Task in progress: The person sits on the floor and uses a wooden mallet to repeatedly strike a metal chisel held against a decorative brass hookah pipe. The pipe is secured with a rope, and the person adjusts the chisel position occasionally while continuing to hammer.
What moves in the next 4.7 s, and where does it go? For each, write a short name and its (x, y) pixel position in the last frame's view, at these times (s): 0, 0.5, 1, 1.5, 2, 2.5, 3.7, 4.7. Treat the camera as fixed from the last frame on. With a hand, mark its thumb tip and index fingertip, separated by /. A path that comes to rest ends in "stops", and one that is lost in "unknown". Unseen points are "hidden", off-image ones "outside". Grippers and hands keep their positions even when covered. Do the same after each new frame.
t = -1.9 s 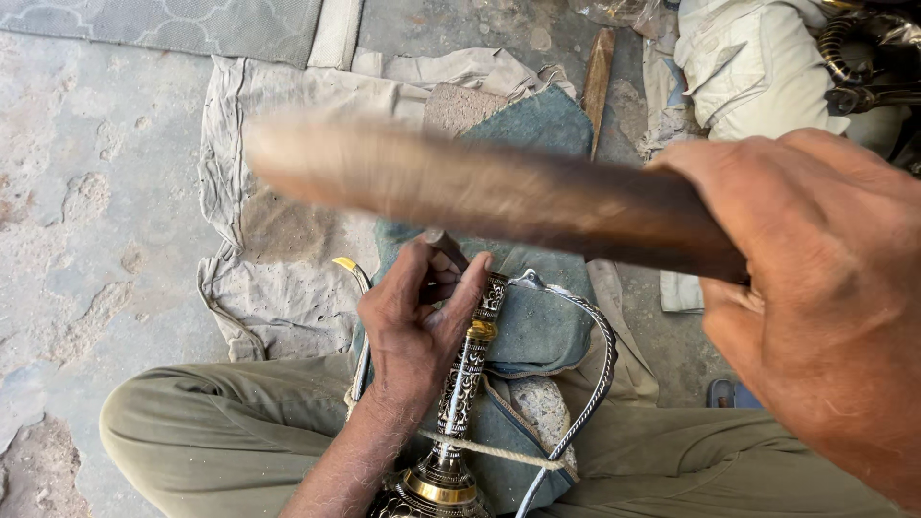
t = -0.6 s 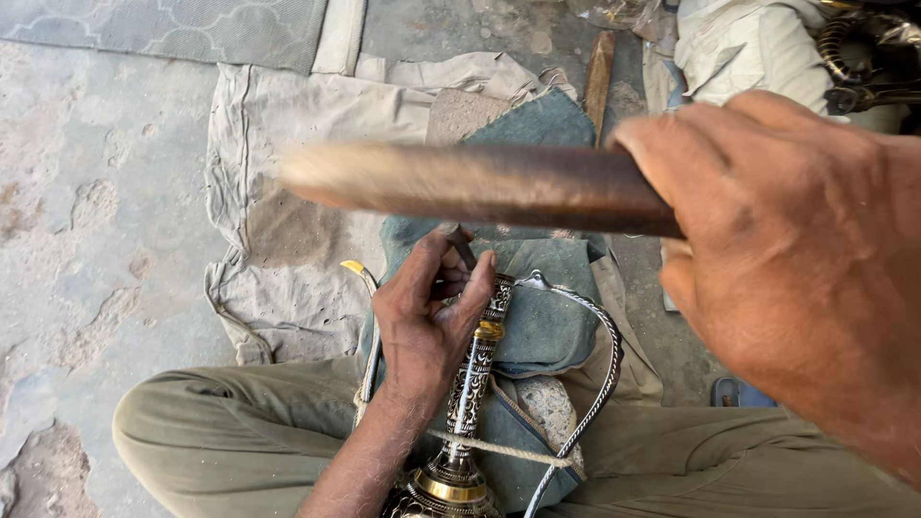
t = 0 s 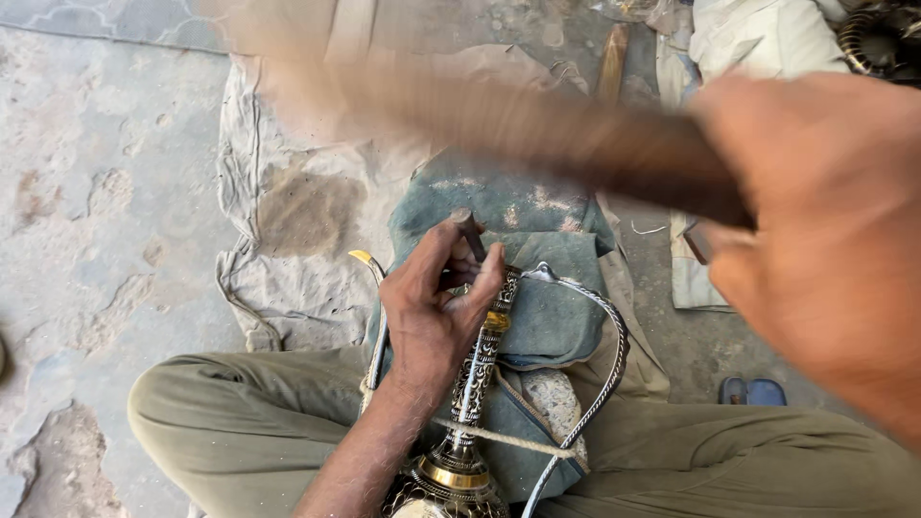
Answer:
wooden mallet stick: (532, 127) (769, 211) (740, 265) (741, 298) (810, 251) (750, 153) (845, 235) (816, 159)
dark metal chisel: (473, 242) (499, 226) (553, 242) (561, 246) (556, 240) (530, 230) (519, 230) (521, 229)
left hand: (500, 255)/(476, 236) (511, 262)/(501, 208) (542, 275)/(571, 220) (542, 277)/(577, 224) (545, 274)/(568, 218) (531, 266)/(530, 214) (525, 266)/(521, 208) (523, 263)/(520, 207)
right hand: (709, 240)/(713, 193) (695, 310)/(707, 250) (681, 352)/(708, 291) (690, 362)/(720, 312) (726, 318)/(736, 302) (701, 261)/(708, 184) (761, 269)/(767, 242) (773, 265)/(794, 269)

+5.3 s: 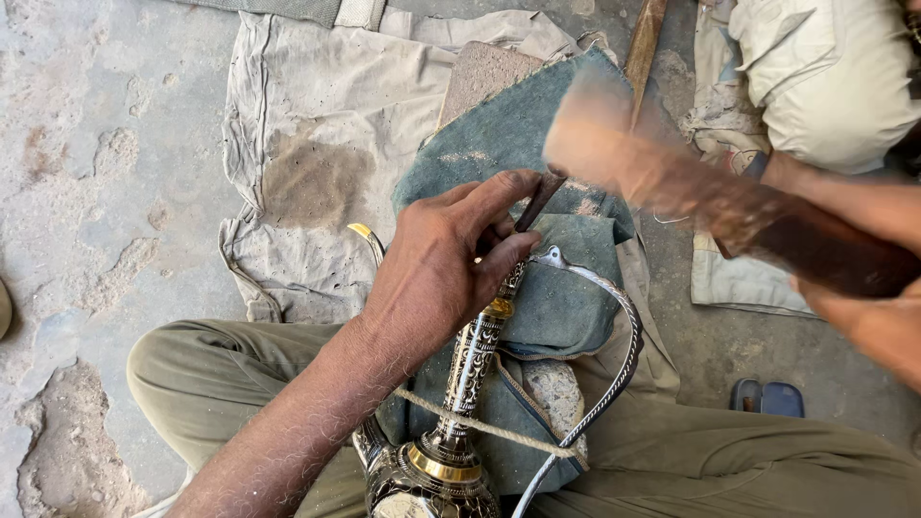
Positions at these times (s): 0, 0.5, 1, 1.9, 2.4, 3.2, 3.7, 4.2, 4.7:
wooden mallet stick: (748, 213) (871, 146) (749, 212) (852, 200) (792, 150) (798, 115) (872, 318) (640, 206) (595, 249)
dark metal chisel: (534, 206) (534, 205) (532, 208) (485, 214) (513, 210) (504, 214) (486, 203) (461, 232) (472, 257)
left hand: (536, 245)/(538, 178) (533, 244)/(534, 182) (534, 243)/(533, 180) (507, 253)/(481, 213) (523, 250)/(509, 189) (521, 247)/(497, 211) (511, 237)/(486, 198) (504, 239)/(460, 234) (506, 249)/(480, 235)
right hand: (802, 250)/(804, 248) (813, 251)/(805, 227) (801, 262)/(799, 227) (796, 257)/(815, 198) (802, 268)/(789, 254) (781, 211)/(780, 178) (811, 261)/(790, 224) (787, 269)/(747, 155) (733, 289)/(682, 151)

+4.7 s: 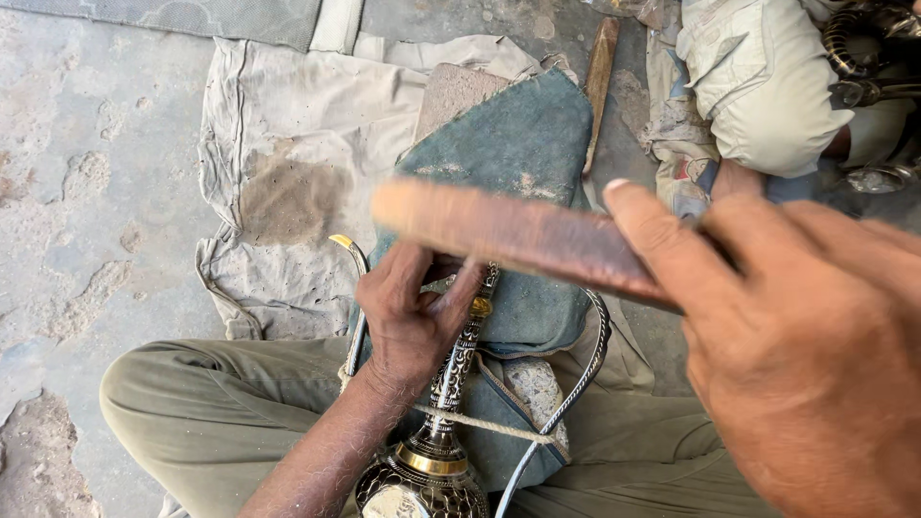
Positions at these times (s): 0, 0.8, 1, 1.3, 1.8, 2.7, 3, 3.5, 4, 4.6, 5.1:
wooden mallet stick: (554, 242) (611, 182) (724, 104) (713, 189) (718, 175) (780, 284) (788, 278) (691, 280) (796, 226) (767, 230) (780, 311)
dark metal chisel: (448, 260) (458, 222) (320, 249) (227, 328) (341, 322) (533, 244) (524, 244) (536, 253) (534, 230) (538, 233) (519, 182)
left hand: (479, 252)/(454, 240) (488, 230)/(457, 225) (367, 252)/(328, 234) (250, 331)/(228, 316) (377, 351)/(362, 342) (513, 276)/(548, 215) (509, 274)/(548, 211) (515, 281)/(552, 228) (520, 264)/(547, 205) (514, 269)/(543, 212) (521, 217)/(531, 160)
right hand: (674, 272)/(619, 152) (712, 231)/(686, 142) (719, 197)/(738, 144) (706, 253)/(731, 227) (712, 237)/(719, 212) (728, 315)/(765, 259) (730, 303)/(747, 272) (714, 340)/(718, 299) (739, 323)/(753, 294) (724, 326)/(731, 285) (720, 317)/(759, 257)

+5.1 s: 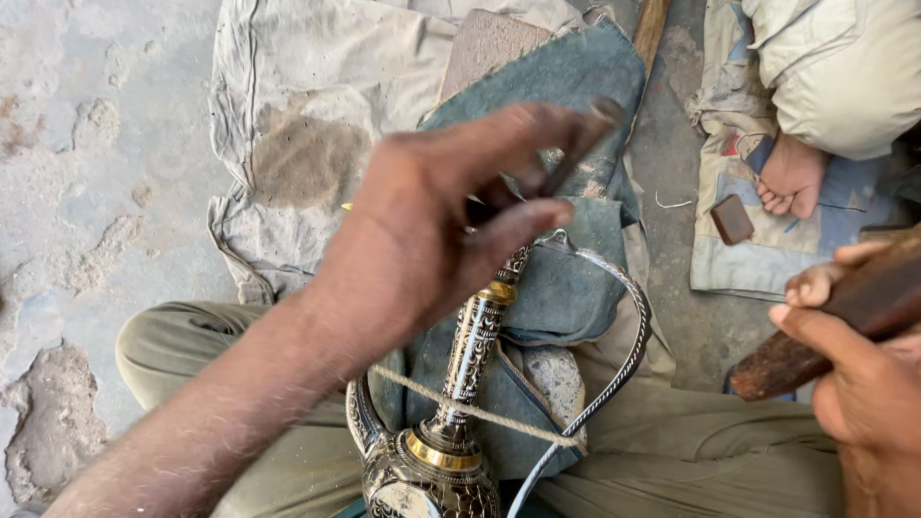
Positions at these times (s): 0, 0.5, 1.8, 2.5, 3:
wooden mallet stick: (849, 317) (903, 211) (793, 185) outside hidden
dark metal chisel: (573, 155) (543, 174) (552, 173) (544, 169) (542, 165)
left hand: (570, 197)/(590, 129) (535, 223)/(544, 169) (546, 222)/(550, 146) (543, 213)/(546, 127) (541, 213)/(546, 129)
right hand: (775, 317)/(831, 253) (775, 315)/(824, 256) (858, 259)/(862, 226) (849, 208)/(877, 166) unknown

